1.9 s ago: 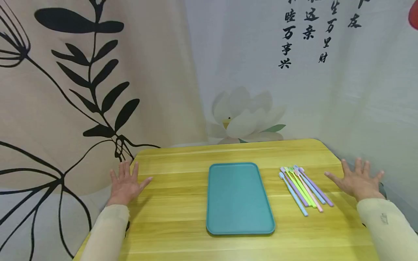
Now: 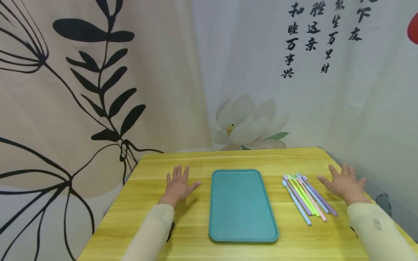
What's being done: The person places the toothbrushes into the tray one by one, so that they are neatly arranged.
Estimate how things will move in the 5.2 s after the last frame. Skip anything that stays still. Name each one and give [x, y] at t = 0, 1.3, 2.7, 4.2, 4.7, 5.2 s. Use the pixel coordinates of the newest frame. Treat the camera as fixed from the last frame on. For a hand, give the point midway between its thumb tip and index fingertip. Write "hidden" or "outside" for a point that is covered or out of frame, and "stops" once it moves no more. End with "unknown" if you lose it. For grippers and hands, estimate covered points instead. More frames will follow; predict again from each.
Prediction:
left hand: [190, 173] [204, 180] [209, 192] stops
right hand: [321, 170] [314, 173] [312, 182] [310, 190] [311, 190] [311, 185]

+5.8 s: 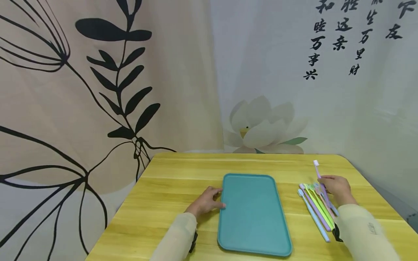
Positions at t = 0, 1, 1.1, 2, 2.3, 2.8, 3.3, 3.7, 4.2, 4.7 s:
purple toothbrush: [323, 186] [263, 181] [259, 182] [239, 192] [234, 195] [230, 197] stops
right hand: [315, 179] [259, 176] [254, 178] [234, 187] [229, 190] [225, 192] [225, 192] [225, 192] [229, 186] [237, 181]

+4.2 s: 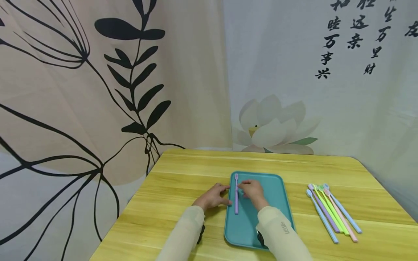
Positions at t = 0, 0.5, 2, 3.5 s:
right hand: [236, 184] [245, 179] [306, 167] [335, 195]

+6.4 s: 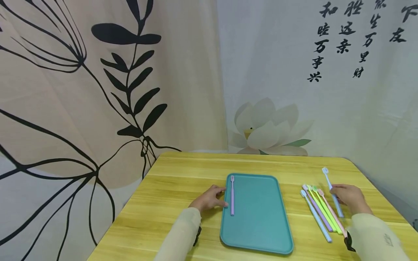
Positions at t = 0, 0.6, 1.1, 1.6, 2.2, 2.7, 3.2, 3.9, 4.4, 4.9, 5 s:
light blue toothbrush: [333, 194] [317, 187] [306, 183] [294, 182] [277, 182] [266, 185] [255, 189] [244, 193] [240, 194] stops
right hand: [327, 188] [311, 182] [300, 180] [289, 178] [272, 179] [262, 182] [251, 186] [240, 189] [237, 190] stops

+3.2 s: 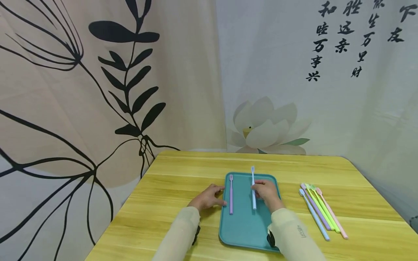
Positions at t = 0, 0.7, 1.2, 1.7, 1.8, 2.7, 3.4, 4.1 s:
light blue toothbrush: [253, 188] [242, 192] [238, 193] stops
right hand: [249, 185] [238, 188] [235, 189] [233, 191] [233, 192] [233, 190] [247, 179] [267, 173]

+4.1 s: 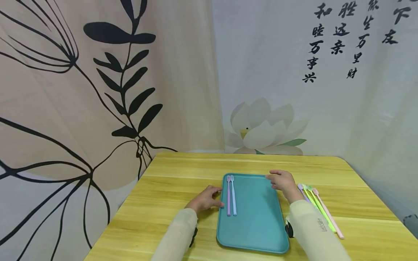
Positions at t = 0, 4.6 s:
pink toothbrush: [329, 213] [335, 206]
right hand: [264, 174] [328, 201]

